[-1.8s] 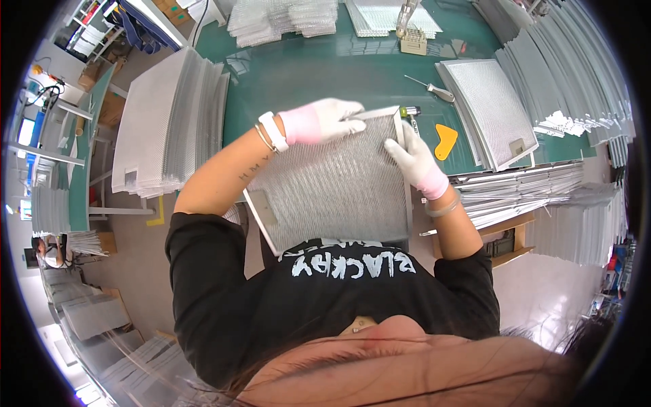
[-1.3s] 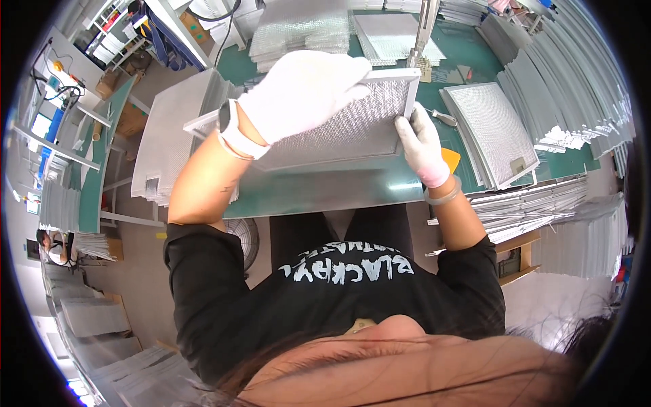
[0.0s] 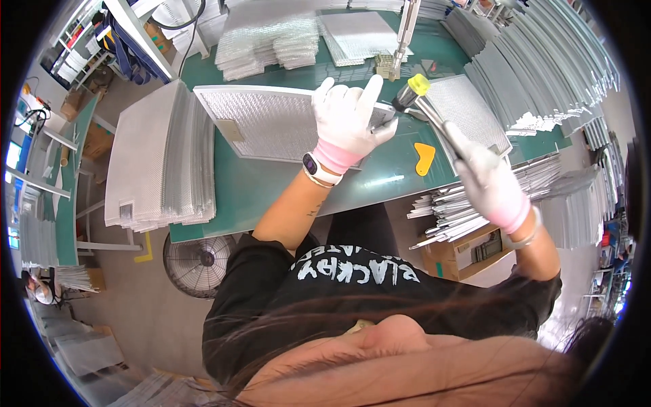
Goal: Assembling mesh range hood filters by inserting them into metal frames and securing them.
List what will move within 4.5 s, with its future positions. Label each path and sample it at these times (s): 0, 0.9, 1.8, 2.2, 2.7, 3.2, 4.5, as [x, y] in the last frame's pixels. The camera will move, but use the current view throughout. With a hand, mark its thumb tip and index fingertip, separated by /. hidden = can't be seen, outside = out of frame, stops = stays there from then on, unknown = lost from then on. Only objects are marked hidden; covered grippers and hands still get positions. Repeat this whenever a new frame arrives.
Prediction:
framed mesh filter: [290, 124] [289, 123] [321, 99] [243, 148] [286, 177] [331, 182] [465, 114]
mallet with yellow tip: [439, 127] [431, 149] [474, 113] [394, 156] hidden hidden [388, 155]
left hand: [392, 118]/[379, 77] [388, 131]/[381, 108] [407, 122]/[403, 97] [155, 162]/[179, 167] [159, 172]/[179, 186] [217, 133]/[237, 134] [122, 214]/[111, 208]
right hand: [469, 161]/[460, 117] [439, 176]/[436, 149] [491, 164]/[485, 127] [412, 177]/[405, 154] [375, 150]/[361, 138] [408, 159]/[403, 150] [489, 150]/[496, 148]

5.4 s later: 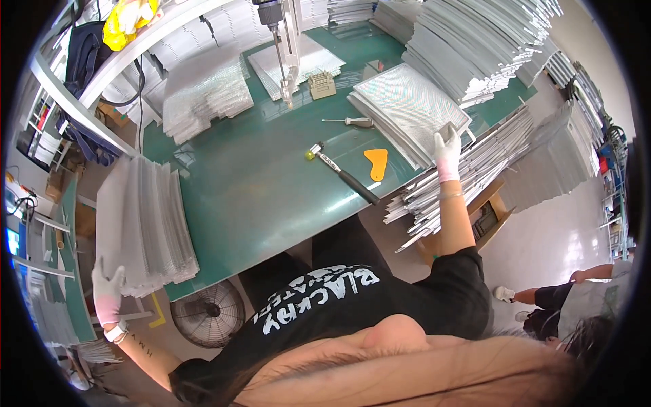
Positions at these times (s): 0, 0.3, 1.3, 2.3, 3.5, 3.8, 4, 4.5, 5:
fine notched mesh sheet: [112, 219] [91, 226] [251, 206] [248, 197] stops
coarse notched mesh sheet: hidden hidden hidden [190, 92] [237, 180] [219, 163] [213, 183] [239, 198] [246, 199]
left hand: [119, 268]/[102, 254] [80, 278]/[78, 271] [296, 258]/[272, 233] [218, 225]/[214, 212] [215, 224]/[205, 216] [210, 228]/[203, 224] [222, 254]/[205, 246] [235, 248]/[209, 236] [238, 246]/[213, 233]
right hand: [436, 134]/[450, 127] [365, 190]/[370, 171] [305, 195]/[300, 178] [253, 72]/[252, 54] [295, 175]/[287, 161] [291, 176]/[280, 163] [293, 201]/[279, 190] [295, 206]/[288, 183] [297, 211]/[292, 189]

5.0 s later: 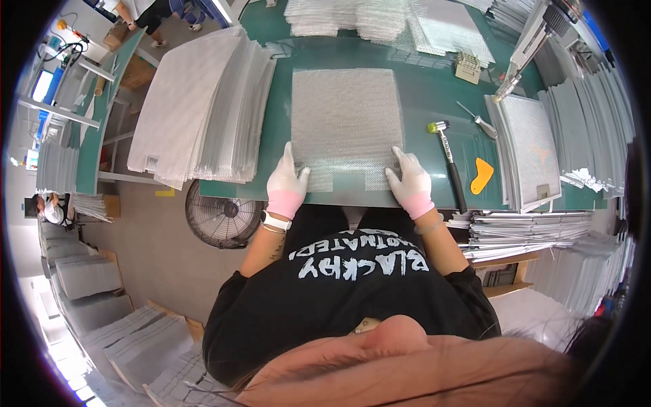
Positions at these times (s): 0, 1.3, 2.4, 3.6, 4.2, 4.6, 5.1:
shiny notched mesh sheet: hidden hidden [452, 24] [529, 40] [540, 45] [373, 67] [363, 111]
left hand: [307, 170]/[288, 143] [305, 176]/[302, 150] [311, 167]/[309, 141] [320, 148]/[313, 135] [325, 147]/[318, 132] [361, 142]/[357, 115] [329, 154]/[306, 120]
right hand: [389, 170]/[396, 148] outside [460, 27]/[485, 34] [509, 31]/[526, 40] [533, 52]/[549, 63] [386, 176]/[440, 129] [412, 163]/[442, 128]

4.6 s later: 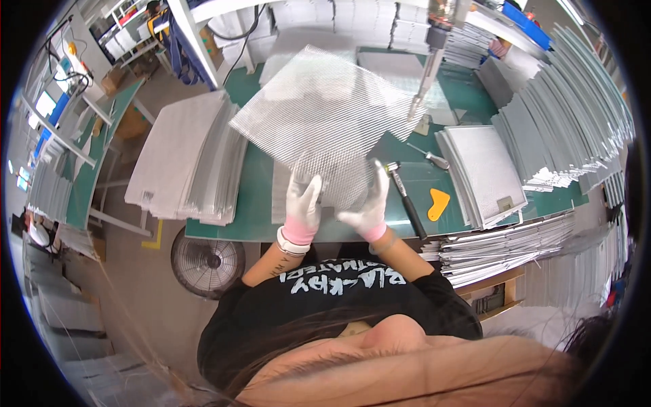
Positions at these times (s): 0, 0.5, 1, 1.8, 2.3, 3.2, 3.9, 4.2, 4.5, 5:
shiny notched mesh sheet: [325, 122] [324, 162] [320, 172] [321, 187] [321, 190] [321, 197] [321, 197] [323, 194] [336, 213] [335, 213]
grey plastic latch: hidden hidden hidden [415, 126] [366, 185] [323, 250] [324, 250] [326, 249] [356, 258] [364, 256]
left hand: [316, 181]/[313, 160] [296, 199]/[276, 170] [298, 203]/[282, 178] [298, 219]/[292, 190] [304, 245]/[316, 252] [325, 256]/[330, 263] [317, 261]/[329, 259] [330, 239]/[337, 220] [360, 247]/[367, 220] unknown
right hand: [341, 209]/[381, 163] [368, 200]/[392, 166] [358, 200]/[372, 174] [415, 131]/[419, 124] [382, 193]/[385, 187] [345, 247]/[342, 253] [343, 252]/[338, 253] [337, 249]/[327, 256] [373, 249]/[363, 251] [367, 246]/[361, 247]

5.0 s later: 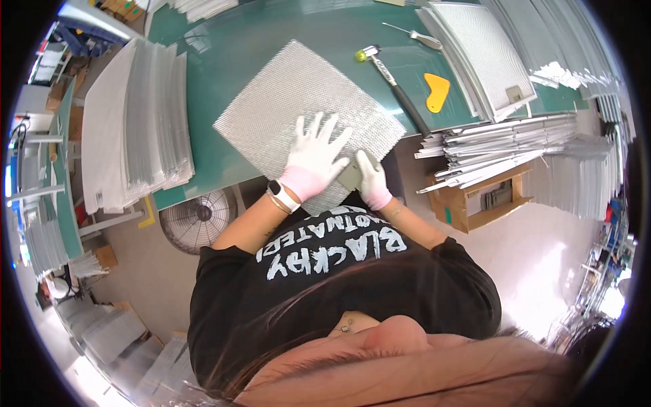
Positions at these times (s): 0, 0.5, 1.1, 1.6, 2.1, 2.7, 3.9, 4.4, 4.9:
shiny notched mesh sheet: [308, 122] [309, 124] [309, 124] [302, 79] [283, 71] [283, 71] [283, 71] [266, 74] [259, 74]
grey plastic latch: [355, 173] [355, 175] [352, 175] [305, 126] [305, 126] [305, 126] [305, 126] [280, 114] [288, 120]
aluminium frame strip: hidden hidden hidden hidden [383, 166] [333, 229] [366, 171] [383, 160] [384, 158]
right hand: [356, 153]/[349, 155] [362, 156]/[352, 167] [356, 156]/[349, 161] [410, 155]/[408, 149] [361, 197]/[355, 190] [507, 83]/[487, 78] [353, 122]/[353, 97] [333, 73]/[335, 72] [351, 81]/[351, 81]

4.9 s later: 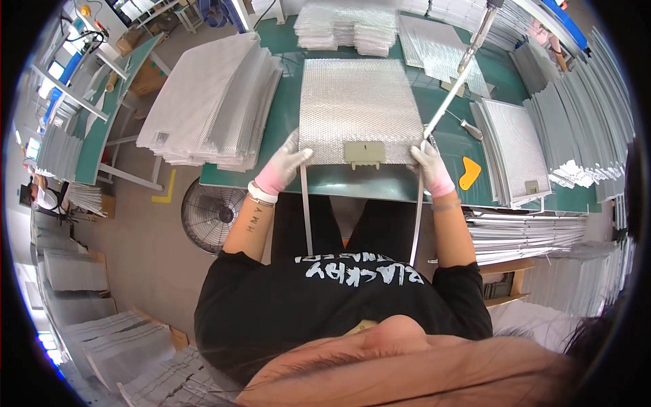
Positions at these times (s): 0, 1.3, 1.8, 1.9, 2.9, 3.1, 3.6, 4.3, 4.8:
shiny notched mesh sheet: [359, 110] [369, 35] [375, 55] [372, 60] [352, 96] [354, 94] [369, 84] [354, 83] [338, 94]
grey plastic latch: [364, 153] [363, 122] [366, 134] [364, 141] [350, 140] [348, 118] [349, 118] [351, 118] [337, 130]
aluminium frame strip: [418, 214] [357, 166] [357, 171] [355, 170] [352, 159] [352, 150] [368, 132] [353, 147] [349, 151]
left hand: [309, 145]/[309, 128] [307, 122]/[301, 110] [286, 93]/[278, 73] [286, 96]/[277, 76] [275, 113]/[276, 84] [285, 121]/[291, 107] [288, 165]/[297, 158] [306, 92]/[305, 87] [306, 94]/[307, 83]
right hand: [410, 146]/[410, 146] [424, 123]/[425, 110] [443, 96]/[450, 107] [441, 98]/[450, 112] [453, 100]/[448, 85] [462, 101]/[457, 97] [472, 156]/[490, 133] [462, 102]/[440, 75] [421, 96]/[384, 70]

